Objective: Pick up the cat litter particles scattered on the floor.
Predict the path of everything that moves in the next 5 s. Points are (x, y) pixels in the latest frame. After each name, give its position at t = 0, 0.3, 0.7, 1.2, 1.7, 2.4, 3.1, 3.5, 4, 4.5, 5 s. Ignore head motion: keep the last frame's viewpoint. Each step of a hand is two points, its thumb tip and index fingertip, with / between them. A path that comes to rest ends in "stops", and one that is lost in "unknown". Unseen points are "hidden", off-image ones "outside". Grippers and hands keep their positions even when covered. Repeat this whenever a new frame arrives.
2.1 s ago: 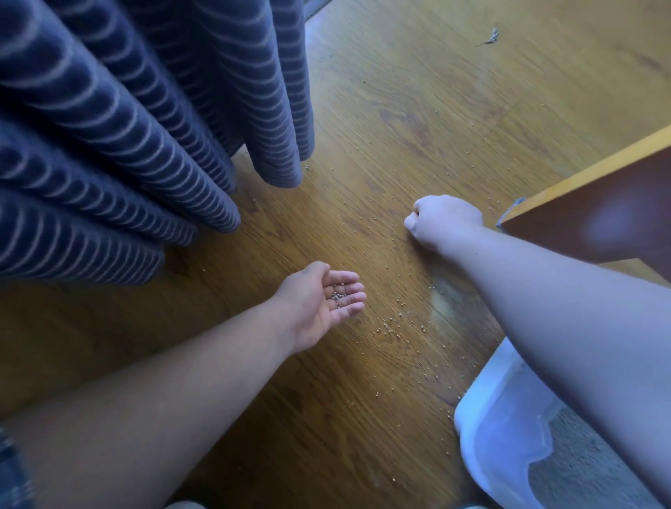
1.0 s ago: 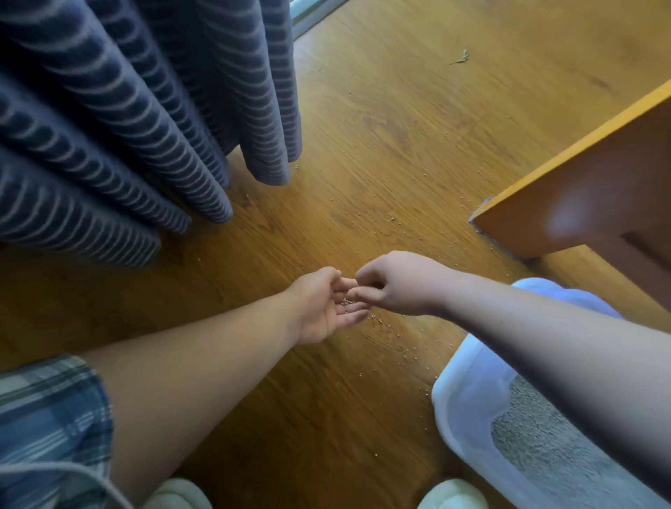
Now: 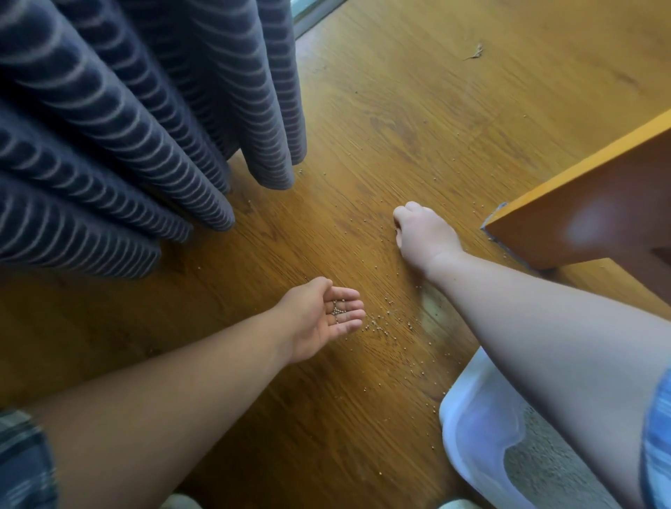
cat litter particles: (338, 310) (343, 308) (337, 307) (338, 306) (365, 307) (348, 326) (372, 349) (350, 364) (343, 364) (351, 363) (321, 362)
left hand: (328, 290)/(356, 300) (334, 290)/(361, 299) (328, 289)/(355, 298) (326, 288)/(354, 297) (354, 285)/(383, 297) (342, 308)/(369, 318) (368, 329)/(393, 341) (350, 346)/(372, 358) (343, 345)/(365, 358) (346, 341)/(370, 356) (322, 342)/(346, 355)
right hand: (407, 225)/(401, 229) (407, 228)/(406, 232) (400, 225)/(400, 230) (399, 226)/(399, 231) (394, 274)/(386, 283) (418, 285)/(421, 287) (392, 323)/(385, 326) (402, 326)/(419, 327) (426, 329)/(426, 338) (369, 362)/(380, 371) (367, 323)/(364, 326)

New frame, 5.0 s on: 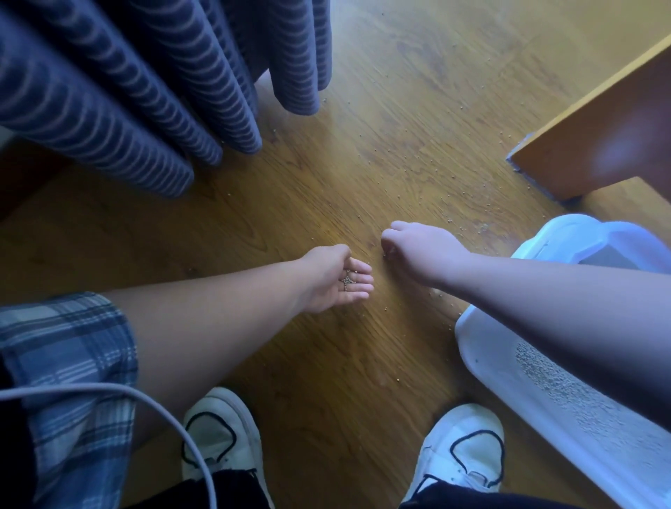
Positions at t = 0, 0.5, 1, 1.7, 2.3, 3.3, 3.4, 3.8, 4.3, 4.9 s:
cat litter particles: (346, 279) (350, 278) (319, 273) (290, 273) (270, 251) (367, 230) (368, 229) (394, 226) (398, 233) (362, 249)
left hand: (347, 261)/(369, 274) (348, 257)/(368, 266) (314, 251)/(337, 264) (288, 252)/(304, 260) (268, 232)/(281, 238) (364, 206)/(383, 217) (366, 205)/(385, 215) (393, 203)/(412, 214) (399, 214)/(418, 224) (364, 233)/(381, 241)
right hand: (389, 247)/(386, 251) (355, 270)/(356, 271) (361, 211)/(359, 213) (319, 244)/(308, 240) (396, 201)/(405, 165) (404, 197)/(411, 159) (413, 221)/(408, 189) (422, 229)/(433, 191) (443, 263)/(439, 220) (443, 249)/(443, 262)

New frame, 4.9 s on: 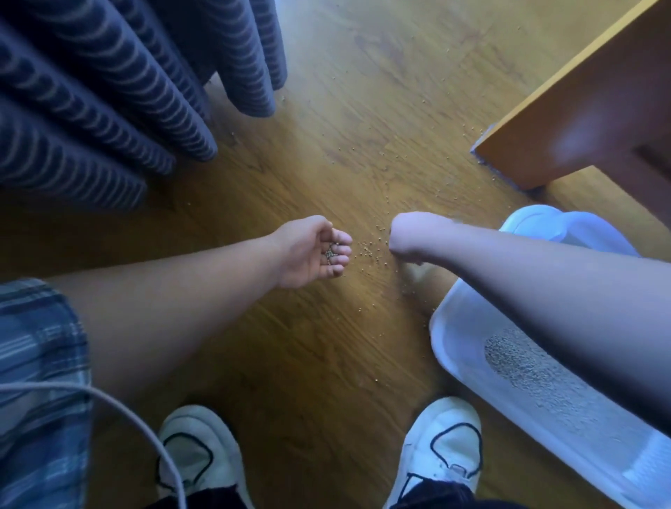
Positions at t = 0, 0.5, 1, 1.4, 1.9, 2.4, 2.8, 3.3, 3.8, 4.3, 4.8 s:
cat litter particles: (330, 253) (327, 252) (323, 249) (313, 258) (312, 269) (313, 278) (322, 282) (311, 276) (318, 276) (313, 271) (315, 276)
left hand: (331, 236)/(348, 243) (329, 237)/(345, 243) (325, 233)/(344, 238) (315, 243)/(335, 249) (314, 253)/(334, 261) (313, 261)/(334, 271) (323, 262)/(340, 273) (311, 256)/(330, 266) (323, 257)/(344, 266) (313, 255)/(329, 260) (315, 259)/(332, 265)
right hand: (412, 246)/(412, 260) (415, 270)/(401, 299) (395, 262)/(379, 279) (356, 252)/(399, 257) (375, 241)/(372, 252) (362, 246)/(371, 254) (333, 260)/(357, 269) (367, 241)/(367, 251) (319, 270)/(331, 272) (344, 254)/(345, 242) (363, 245)/(355, 253)

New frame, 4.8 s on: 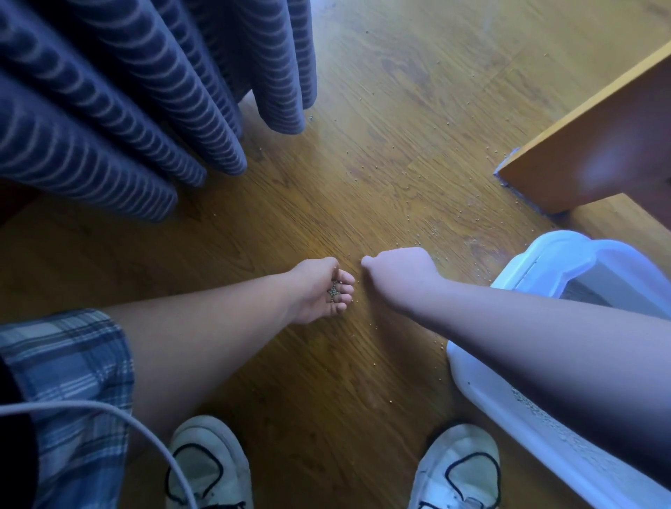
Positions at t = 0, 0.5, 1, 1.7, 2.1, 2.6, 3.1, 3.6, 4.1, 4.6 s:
cat litter particles: (334, 292) (344, 298) (344, 303) (350, 309) (335, 303) (333, 305) (331, 307) (323, 308) (320, 329) (304, 318)
left hand: (335, 275)/(352, 282) (346, 278)/(364, 287) (347, 282)/(365, 297) (352, 286)/(372, 301) (337, 284)/(356, 297) (336, 288)/(354, 300) (333, 286)/(352, 302) (325, 286)/(345, 301) (328, 305)/(344, 327) (309, 298)/(327, 316)
right hand: (384, 263)/(375, 270) (357, 299)/(364, 300) (399, 237)/(407, 242) (359, 285)/(375, 292) (389, 267)/(388, 278) (384, 274)/(384, 281) (371, 264)/(387, 265) (375, 268)/(376, 280) (364, 285)/(378, 288) (354, 295)/(360, 306)

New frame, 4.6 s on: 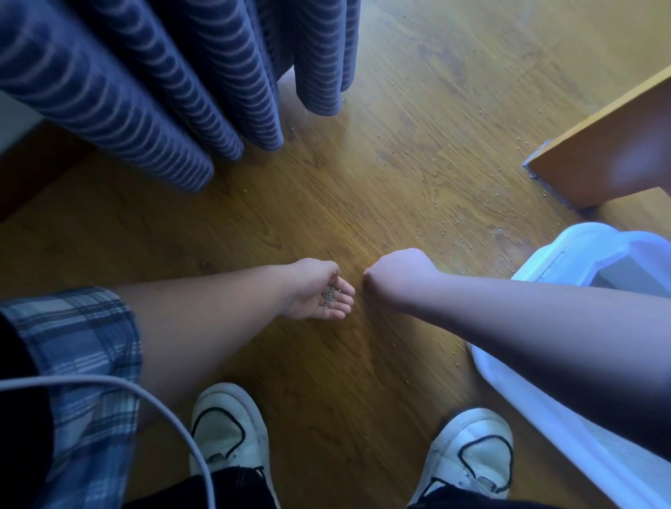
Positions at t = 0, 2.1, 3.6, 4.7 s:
cat litter particles: (329, 295) (360, 291) (381, 278) (391, 260)
left hand: (335, 275)/(352, 295) (363, 274)/(382, 289) (384, 259)/(401, 272) (389, 237)/(411, 251)
right hand: (378, 277)/(383, 288) (409, 265)/(412, 270) (456, 226)/(452, 236) (441, 200)/(433, 207)

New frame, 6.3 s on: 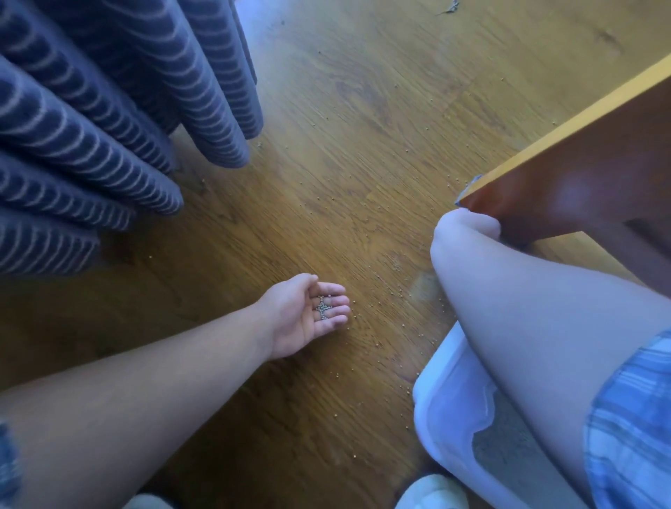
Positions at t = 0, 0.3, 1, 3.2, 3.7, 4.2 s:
cat litter particles: (323, 309) (345, 314) (334, 327) (312, 356) (304, 366) (285, 366)
left hand: (315, 282)/(343, 295) (339, 291)/(366, 307) (335, 306)/(357, 322) (313, 337)/(336, 352) (309, 342)/(330, 364) (291, 348)/(309, 365)

